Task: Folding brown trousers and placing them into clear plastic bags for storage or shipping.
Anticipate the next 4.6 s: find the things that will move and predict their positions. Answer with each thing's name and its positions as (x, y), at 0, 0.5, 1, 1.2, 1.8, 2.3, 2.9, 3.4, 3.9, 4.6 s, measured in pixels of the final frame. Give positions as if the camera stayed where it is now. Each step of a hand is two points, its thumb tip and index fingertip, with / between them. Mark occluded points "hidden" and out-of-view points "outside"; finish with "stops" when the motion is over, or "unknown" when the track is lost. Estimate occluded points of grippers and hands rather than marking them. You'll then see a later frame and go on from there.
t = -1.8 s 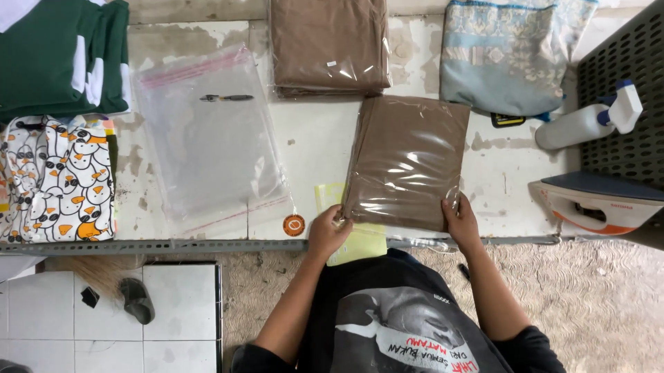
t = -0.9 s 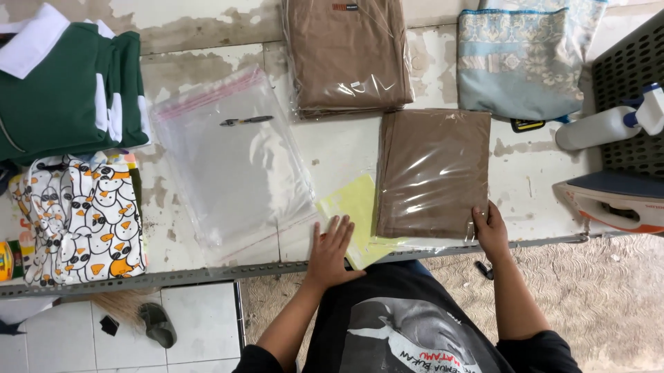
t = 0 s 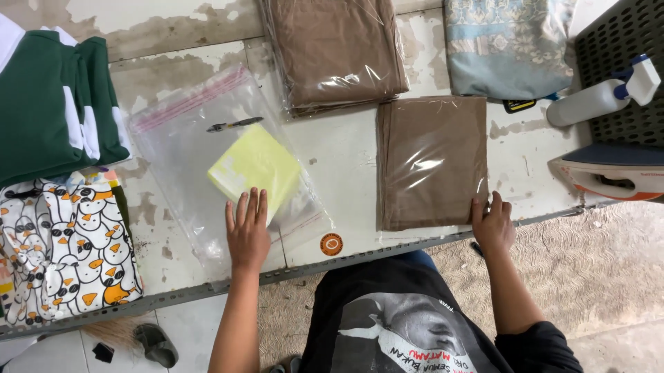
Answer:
yellow sticker sheet: (255, 172) (251, 189) stops
left hand: (260, 217)/(264, 193) (395, 232)/(405, 208) (390, 224)/(403, 213) (389, 222)/(407, 214) (380, 230)/(377, 233) (393, 250)/(389, 245) (388, 252)/(384, 247) stops
right hand: (473, 202)/(494, 195) (397, 225)/(399, 223) (480, 223)/(477, 205) (481, 224)/(477, 206) (479, 230)/(477, 230) (487, 224)/(488, 220) (393, 251)/(390, 247) (389, 251)/(387, 244) (393, 249)/(392, 244) (390, 249)/(392, 248)

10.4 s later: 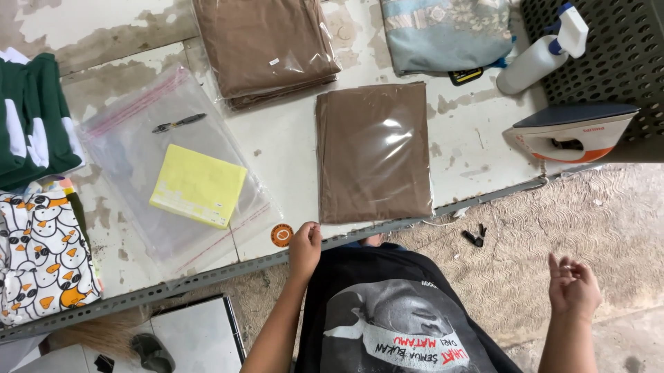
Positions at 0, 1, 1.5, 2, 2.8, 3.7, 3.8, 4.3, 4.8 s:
left hand: (317, 228)/(319, 228) (368, 237)/(376, 219) (366, 230)/(374, 217) (362, 221)/(364, 218) (363, 213)/(360, 201) (361, 215)/(360, 203) (362, 214)/(359, 202) (360, 215)/(359, 203) (343, 243)/(338, 224)
right hand: (580, 266)/(575, 265) (392, 241)/(391, 236) (394, 236)/(393, 229) (390, 215)/(394, 217) (408, 219)/(408, 211) (424, 206)/(433, 185) (424, 207)/(444, 174) (432, 213)/(432, 209) (368, 229)/(368, 219)

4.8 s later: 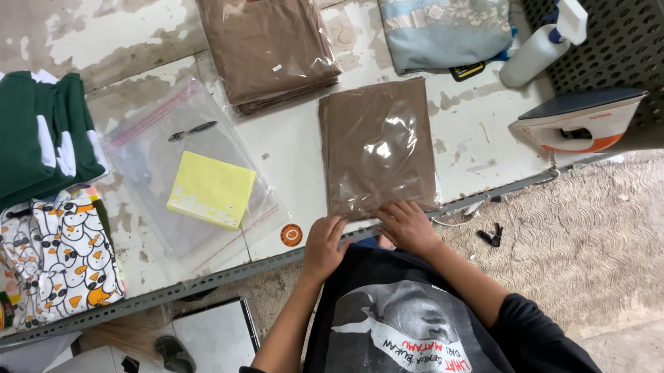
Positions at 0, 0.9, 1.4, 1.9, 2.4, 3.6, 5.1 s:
bagged brown trousers: (379, 148) (379, 152) (379, 150) (380, 147) (379, 146) (365, 184) (368, 177)
left hand: (351, 239)/(346, 220) (330, 215)/(334, 215) (334, 216)/(332, 216) (376, 218)/(368, 188) (352, 206)/(325, 178) (332, 204)/(314, 181) (333, 152)/(321, 131)
right hand: (376, 224)/(376, 214) (348, 217)/(353, 206) (417, 188)/(427, 164) (425, 180)/(438, 157) (432, 180)/(442, 156) (401, 177)/(421, 150) (394, 155)/(402, 130)

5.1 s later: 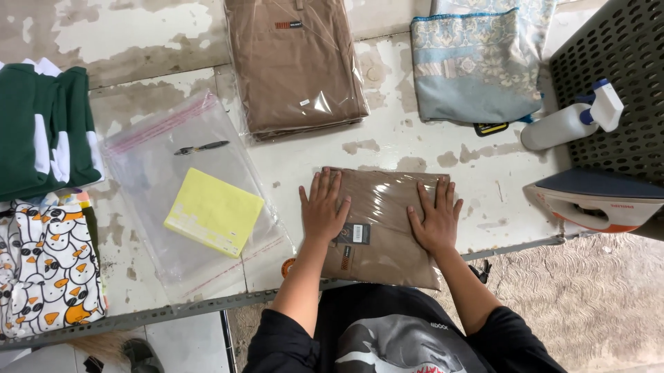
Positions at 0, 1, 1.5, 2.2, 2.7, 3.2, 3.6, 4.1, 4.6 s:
bagged brown trousers: (381, 227) (387, 250) (440, 96) (405, 45) stops
stack of bagged brown trousers: (296, 64) (296, 64) (296, 64) (299, 63) (279, 68) (252, 62) (261, 64) stops
left hand: (349, 198)/(339, 173) (337, 242)/(334, 225) (214, 31)/outside (244, 83)/(244, 104) (237, 98)/(239, 116) (208, 95)/(211, 112) (225, 151)/(204, 142) (294, 254)/(283, 231) (358, 243)/(354, 222)
right hand: (409, 207)/(419, 183) (442, 275)/(435, 255) (468, 152)/(458, 142) (347, 72)/(369, 95) (336, 84)/(341, 94) (311, 80)/(321, 90) (327, 149)/(338, 130) (381, 258)/(375, 225) (481, 247)/(503, 261)

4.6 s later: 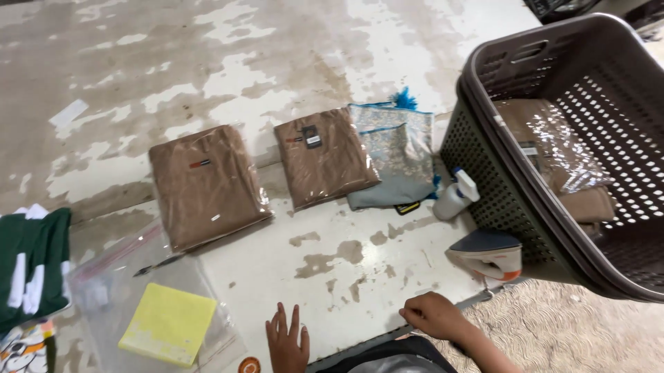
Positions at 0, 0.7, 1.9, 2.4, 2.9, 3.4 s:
bagged brown trousers: (550, 145) (557, 149) (502, 227) (341, 315) (333, 315) (322, 332)
left hand: (304, 327)/(297, 307) (391, 294)/(391, 279) (454, 256)/(461, 260) (288, 330)/(298, 325) (265, 340)/(285, 321) (276, 337)/(277, 311)
right hand: (402, 312)/(422, 322) (525, 196)/(542, 159) (454, 244)/(464, 245) (387, 252)/(390, 238) (392, 282)/(384, 275) (366, 307)/(364, 301)

